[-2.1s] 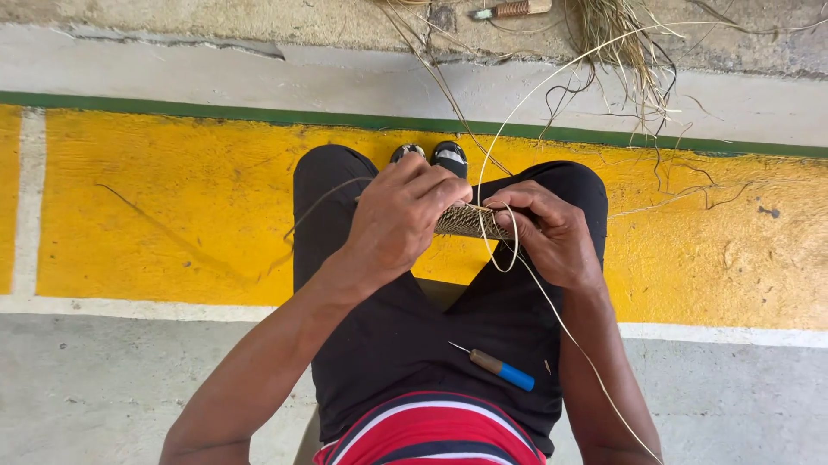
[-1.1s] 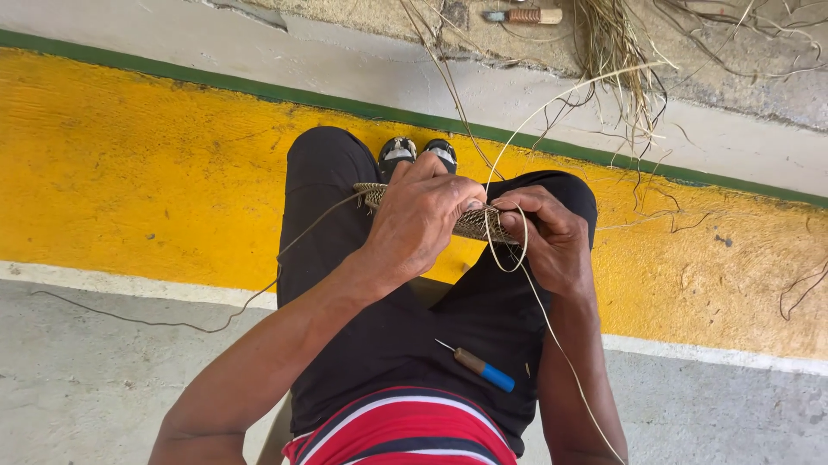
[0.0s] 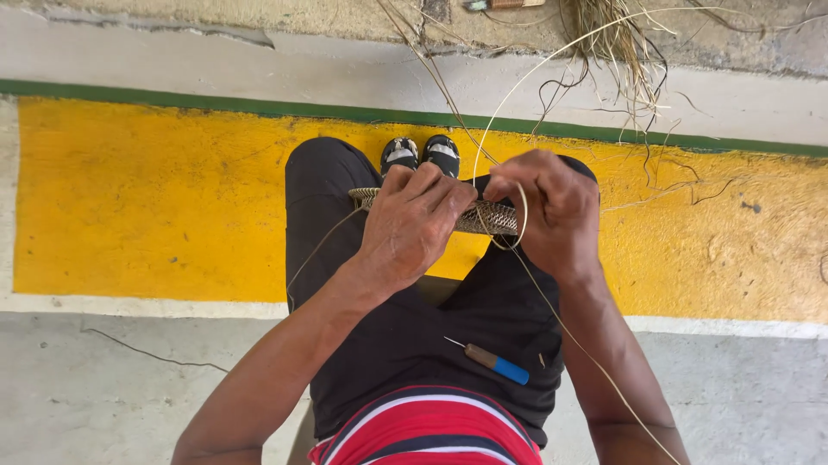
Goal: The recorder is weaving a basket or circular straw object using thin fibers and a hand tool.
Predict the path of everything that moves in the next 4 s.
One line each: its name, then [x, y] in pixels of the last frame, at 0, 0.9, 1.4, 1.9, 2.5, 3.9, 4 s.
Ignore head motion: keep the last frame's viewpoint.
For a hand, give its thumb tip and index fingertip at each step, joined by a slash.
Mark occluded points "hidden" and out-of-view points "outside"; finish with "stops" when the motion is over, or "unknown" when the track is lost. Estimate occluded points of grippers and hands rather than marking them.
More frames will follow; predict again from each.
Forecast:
round woven straw basket: [437, 212] [480, 209] [485, 209] [468, 209] [446, 205] [436, 201] [437, 203]
long pale weaving fiber: [492, 174] [478, 164] [541, 131] [574, 135] [586, 206] [493, 280] [501, 284]
left hand: [464, 208]/[468, 191] [463, 205]/[486, 190] [464, 199]/[490, 186] [463, 202]/[489, 184] [459, 165]/[477, 155] [457, 193]/[480, 170] [457, 195]/[479, 172]
right hand: [506, 176]/[501, 175] [503, 119]/[489, 100] [500, 50]/[478, 62] [819, 33]/outside [546, 198]/[561, 198] [480, 167]/[472, 159] [477, 170]/[469, 160]

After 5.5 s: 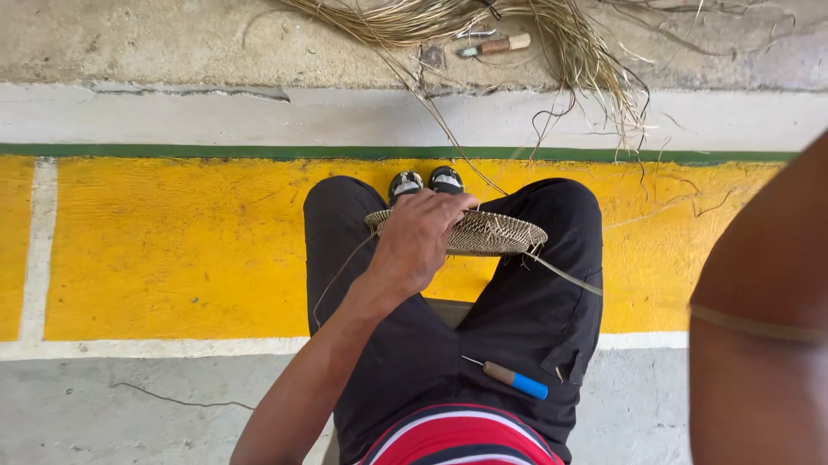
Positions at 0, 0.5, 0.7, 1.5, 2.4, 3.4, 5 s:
long pale weaving fiber: [517, 155] [604, 250] [595, 244] [594, 280] [525, 313] [557, 238] [583, 318]
left hand: [456, 222]/[472, 199] [452, 215]/[472, 186] [451, 214]/[471, 185] [457, 216]/[475, 185] [457, 239]/[475, 217] [486, 192]/[496, 178] [515, 239]/[528, 227]
right hand: outside [508, 226]/[520, 227] [508, 224]/[516, 226] [485, 224]/[484, 219] [475, 216]/[467, 210] [525, 199]/[519, 184] [531, 190]/[520, 194]

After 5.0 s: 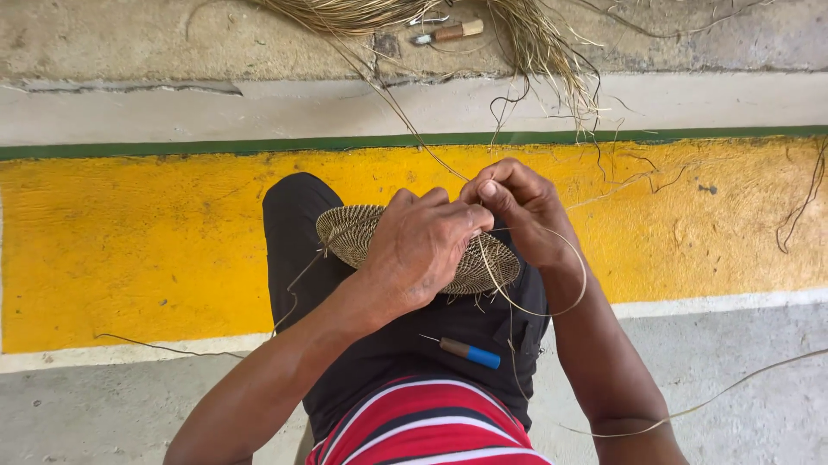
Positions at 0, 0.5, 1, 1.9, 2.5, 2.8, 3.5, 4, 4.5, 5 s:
round woven straw basket: [419, 249] [416, 242] [418, 246] [409, 247] [416, 271] [416, 275] [415, 282] [412, 284] [409, 276] [412, 271]
long pale weaving fiber: [543, 314] [520, 235] [500, 170] [535, 260] [501, 342] [498, 354] [489, 381] [482, 379] [487, 352] [480, 238]
left hand: [474, 238]/[486, 226] [467, 224]/[481, 215] [458, 210]/[468, 206] [455, 208]/[469, 196] [451, 268]/[480, 244] [453, 277]/[483, 254] [449, 302]/[476, 273] [444, 304]/[473, 278] [439, 287]/[443, 267] [446, 270]/[448, 260]

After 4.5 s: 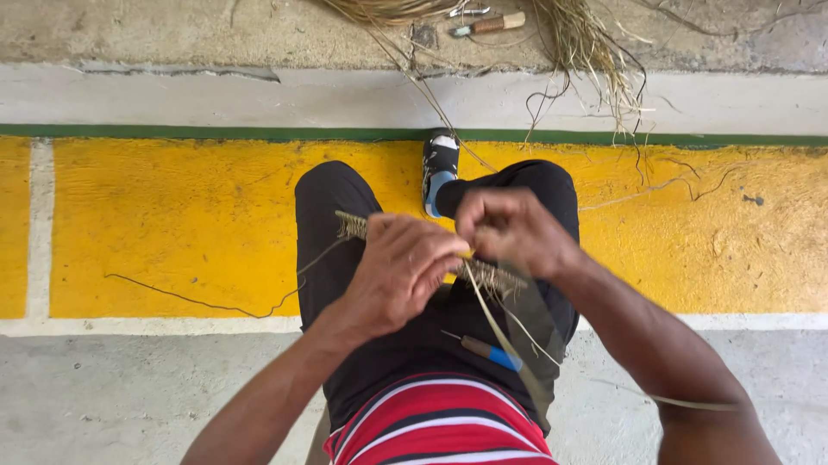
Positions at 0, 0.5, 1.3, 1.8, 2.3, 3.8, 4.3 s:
round woven straw basket: [431, 253] [433, 249] [437, 245] [436, 238] stops
long pale weaving fiber: [502, 336] [503, 220] [491, 191] hidden hidden [589, 264] [553, 269]
left hand: [459, 266]/[465, 245] [467, 250]/[469, 240] [465, 250]/[491, 234] [464, 244]/[489, 229] [465, 214]/[481, 199] [473, 206]/[488, 191] [472, 209]/[488, 189]
right hand: [468, 240]/[469, 241] [491, 238]/[493, 212] [495, 192]/[482, 190] unknown

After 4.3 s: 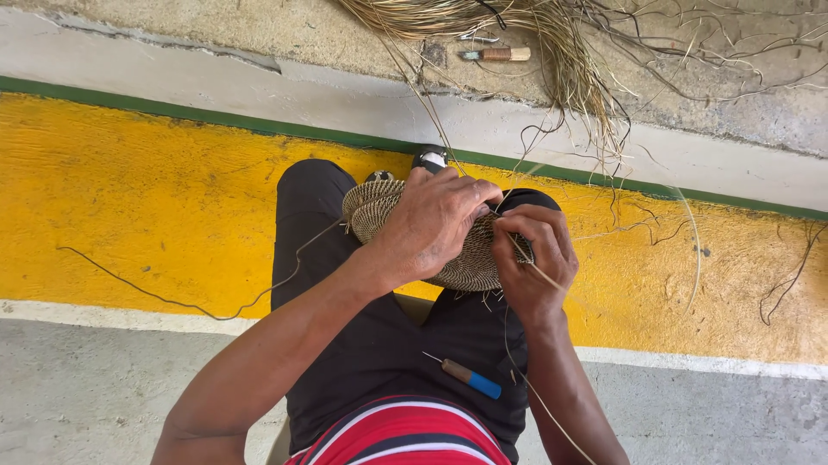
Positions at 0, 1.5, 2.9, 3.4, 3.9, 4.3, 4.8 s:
round woven straw basket: [435, 234] [443, 260] [447, 245] [442, 243] [437, 244] [434, 251] [438, 253]
long pale weaving fiber: [550, 279] [495, 362] hidden [575, 269] [548, 279] [553, 293] [507, 353]
left hand: [479, 213]/[496, 196] [477, 279]/[478, 263] [488, 231]/[500, 217] [476, 221]/[497, 206] [474, 224]/[497, 204] [466, 245]/[495, 219] [469, 250]/[498, 233]
right hand: [499, 226]/[505, 222] [494, 261]/[484, 259] unknown

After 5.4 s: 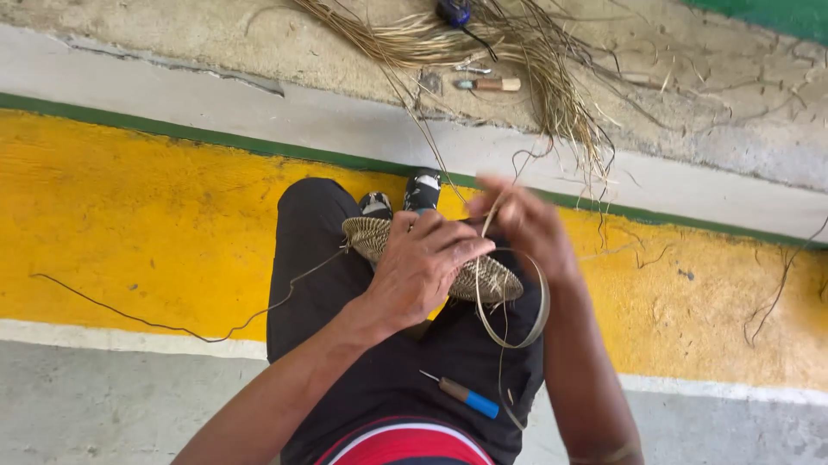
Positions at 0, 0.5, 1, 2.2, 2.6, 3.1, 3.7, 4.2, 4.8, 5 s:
round woven straw basket: [432, 260] [437, 251] [434, 248] [432, 251] [433, 262] [434, 265] [443, 275] [447, 283] [435, 282] [436, 266]
long pale weaving fiber: [517, 258] [518, 192] hidden [538, 274] [504, 341] [468, 180] [481, 291] [478, 315] [481, 307] [486, 274]
left hand: [464, 259]/[491, 240] [470, 251]/[494, 238] [464, 230]/[479, 217] [463, 237]/[485, 216] [452, 266]/[481, 248] [450, 270]/[483, 245] [426, 286]/[428, 262] [437, 273]/[437, 266] [452, 282]/[435, 269] [462, 282]/[465, 264]
right hand: [514, 192]/[495, 187] outside/[634, 14] unknown

